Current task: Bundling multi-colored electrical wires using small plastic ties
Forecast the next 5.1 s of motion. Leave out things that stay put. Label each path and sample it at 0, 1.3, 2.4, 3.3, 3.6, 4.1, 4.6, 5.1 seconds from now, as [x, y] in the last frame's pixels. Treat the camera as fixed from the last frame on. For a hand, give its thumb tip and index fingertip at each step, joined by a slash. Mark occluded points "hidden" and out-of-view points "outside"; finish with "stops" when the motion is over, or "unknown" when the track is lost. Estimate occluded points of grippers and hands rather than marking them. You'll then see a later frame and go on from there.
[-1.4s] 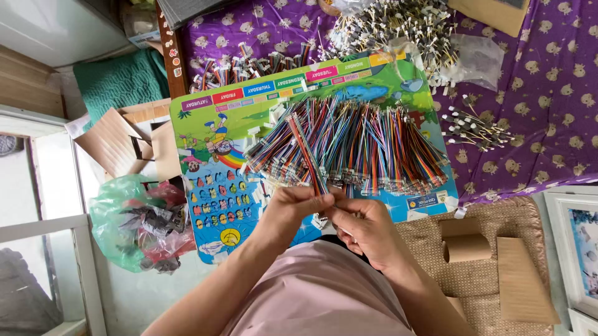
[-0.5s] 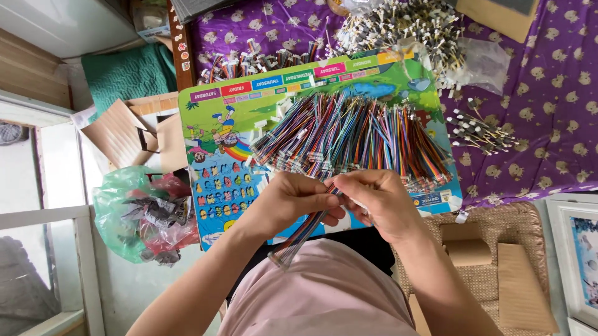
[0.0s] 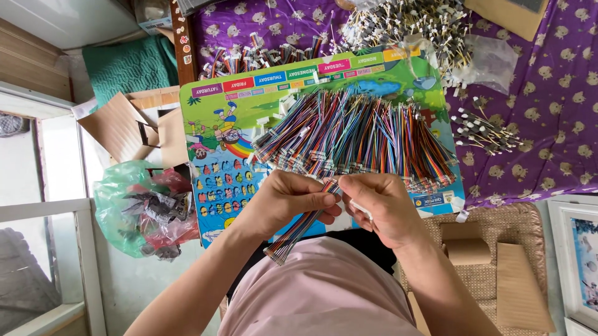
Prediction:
multi-colored wire bundle: [304, 222] [287, 225] [275, 227] [274, 226] [271, 222] [273, 219] [276, 219] [278, 221]
handful of small white plastic connectors: [361, 209] [353, 219] [361, 209] [367, 214] [366, 216] [365, 212] [366, 209] [359, 209]
left hand: [337, 200]/[336, 209] [328, 211]/[327, 220] [321, 223]/[324, 225] [322, 227]/[323, 228] [322, 223]/[324, 224] [323, 224]/[328, 223] [326, 221]/[329, 222] [327, 220]/[329, 223]
right hand: [345, 182]/[338, 197] [335, 191]/[329, 182] [345, 207]/[336, 197] [344, 218]/[336, 208] [337, 214]/[330, 208] [339, 215]/[334, 212] [337, 215]/[336, 212] [332, 219]/[333, 214]

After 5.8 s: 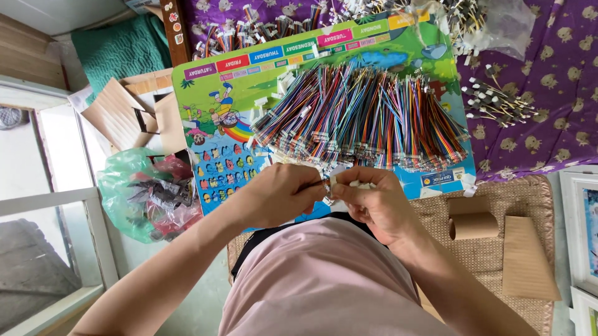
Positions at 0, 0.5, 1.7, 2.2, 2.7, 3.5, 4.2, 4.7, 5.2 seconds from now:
multi-colored wire bundle: [313, 186] [235, 186] [227, 170] stops
multi-colored wire bundle: hidden hidden [333, 138] [315, 156] [312, 200] [305, 202] [300, 201] [325, 165] [335, 181]
left hand: [325, 188]/[313, 203] [244, 152]/[247, 154] [348, 158]/[347, 172] [325, 116]/[332, 122] [345, 174]/[348, 184] [342, 178]/[345, 184] [339, 173]/[339, 179] [330, 170]/[335, 176] [336, 192]/[341, 196]
right hand: [335, 190]/[334, 184] [398, 161]/[389, 176] [340, 195]/[347, 207] [335, 203]/[334, 212] [352, 159]/[345, 162] [352, 158]/[351, 172] [347, 160]/[342, 170] [357, 168]/[334, 156] [344, 175]/[334, 166]

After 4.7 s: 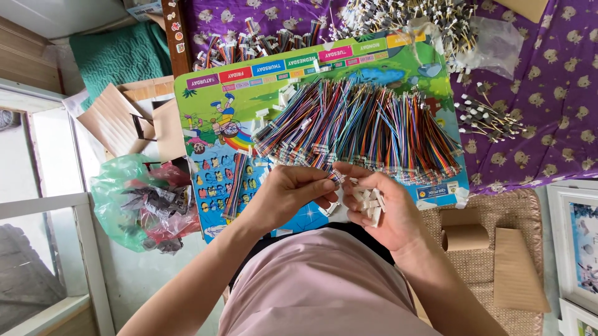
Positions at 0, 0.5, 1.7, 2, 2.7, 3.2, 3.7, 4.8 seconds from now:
multi-colored wire bundle: [329, 179] [338, 194] [322, 198] [332, 190] [331, 194] [314, 188] [296, 188] [312, 189]
handful of small white plastic connectors: [369, 203] [366, 204] [380, 211] [372, 215] [370, 217] [373, 215] [376, 210] [372, 223]
left hand: [334, 184]/[338, 190] [340, 206]/[344, 209] [334, 204]/[336, 205] [337, 195]/[337, 202] [329, 195]/[331, 212] [338, 198]/[336, 168] [328, 190]/[324, 199] [319, 189]/[320, 198]
right hand: [359, 182]/[336, 169] [345, 188]/[335, 179] [347, 195]/[341, 190] [346, 192]/[344, 186] [343, 198]/[343, 190] [346, 187]/[342, 182] [351, 184]/[345, 183] [348, 189]/[341, 196]

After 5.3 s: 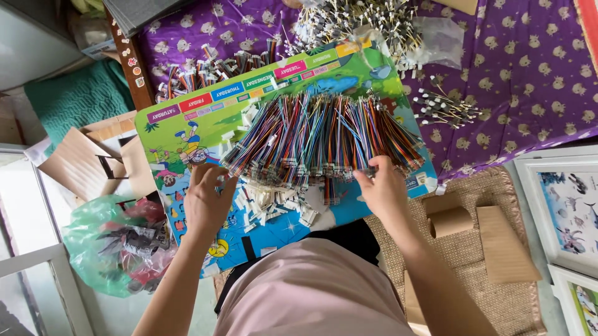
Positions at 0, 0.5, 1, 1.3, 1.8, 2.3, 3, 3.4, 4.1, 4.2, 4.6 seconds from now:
multi-colored wire bundle: [220, 185] [181, 218] stops
multi-colored wire bundle: hidden [332, 153] [279, 163] [272, 172] [269, 182] [278, 230] [279, 233] [274, 238] [269, 236] [269, 234] [271, 238]
handful of small white plastic connectors: [358, 221] [370, 218] [334, 237] [330, 236] [336, 222] [342, 208] [342, 215] [337, 224] [328, 215] [329, 216] [330, 221]
left hand: [233, 177]/[227, 175] [304, 188]/[311, 187] [310, 196]/[321, 210] [295, 182]/[301, 188] [242, 143]/[256, 138] [306, 197]/[307, 207] [302, 200]/[308, 210] [299, 204]/[305, 214] [299, 198]/[302, 209] [299, 196]/[301, 204] [300, 197]/[304, 201]
right hand: [357, 170]/[371, 166] [348, 185]/[353, 199] [308, 210]/[306, 214] [304, 213]/[307, 221] [308, 231]/[305, 239] [317, 176]/[309, 187] [317, 179]/[316, 194] [312, 184]/[312, 206] [303, 179]/[299, 182] [307, 177]/[303, 185] [308, 179]/[306, 195]

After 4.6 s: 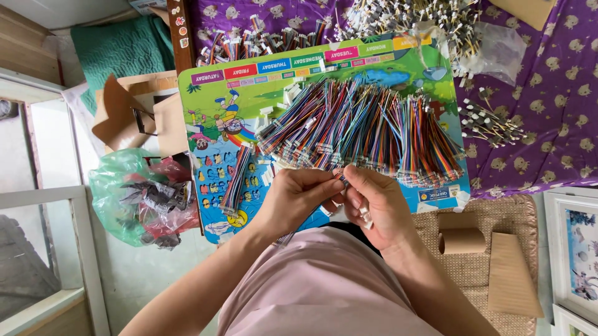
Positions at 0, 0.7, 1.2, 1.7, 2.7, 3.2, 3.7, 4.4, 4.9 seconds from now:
multi-colored wire bundle: [304, 219] [292, 228] [308, 232] [295, 231] [296, 222] [298, 218] [298, 218] [306, 214] [329, 200]
handful of small white plastic connectors: [364, 215] [367, 206] [370, 230] [383, 224] [383, 222] [380, 219] [375, 215] [362, 208] [362, 207]
left hand: [343, 184]/[345, 190] [335, 198]/[336, 203] [341, 216]/[345, 218] [336, 221]/[335, 221] [335, 217]/[337, 218] [334, 219]/[338, 218] [331, 220]/[335, 219] [323, 212]/[325, 226] [330, 204]/[318, 219]
right hand: [349, 169]/[345, 184] [358, 177]/[343, 176] [345, 197]/[335, 194] [356, 209]/[345, 199] [355, 215]/[346, 201] [349, 215]/[341, 203] [344, 215]/[340, 206] [337, 214]/[336, 204] [339, 205]/[338, 197]

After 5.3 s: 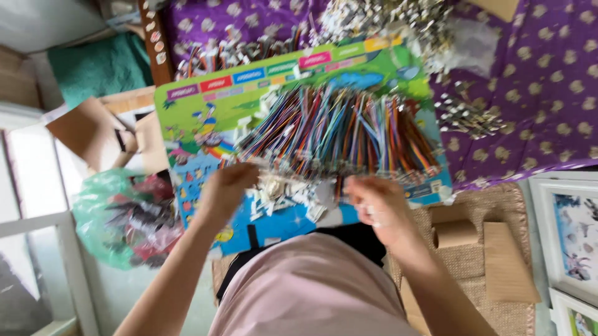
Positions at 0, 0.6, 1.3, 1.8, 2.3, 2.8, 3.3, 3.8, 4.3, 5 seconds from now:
multi-colored wire bundle: [266, 175] [218, 186] stops
multi-colored wire bundle: hidden hidden [345, 138] [338, 137] [304, 167] [305, 208] [302, 211] [304, 219] [294, 205] [329, 197]
handful of small white plastic connectors: [372, 213] [378, 219] [387, 228] [363, 225] [363, 209] [363, 193] [360, 195] [352, 193] [364, 189] [366, 220]
left hand: [257, 168]/[260, 171] [276, 156]/[277, 149] [350, 172]/[364, 175] [343, 191]/[347, 197] [294, 121]/[305, 124] [337, 181]/[331, 190] [337, 185]/[335, 192] [341, 188]/[340, 197] [328, 176]/[331, 185] [327, 209]/[328, 211]
right hand: [350, 181]/[348, 188] [398, 165]/[402, 166] [365, 179]/[375, 196] [337, 195]/[343, 208] [321, 214]/[335, 230] [341, 158]/[336, 180] [334, 157]/[323, 169] [334, 161]/[333, 187] [360, 166]/[334, 157] [335, 195]/[324, 191]

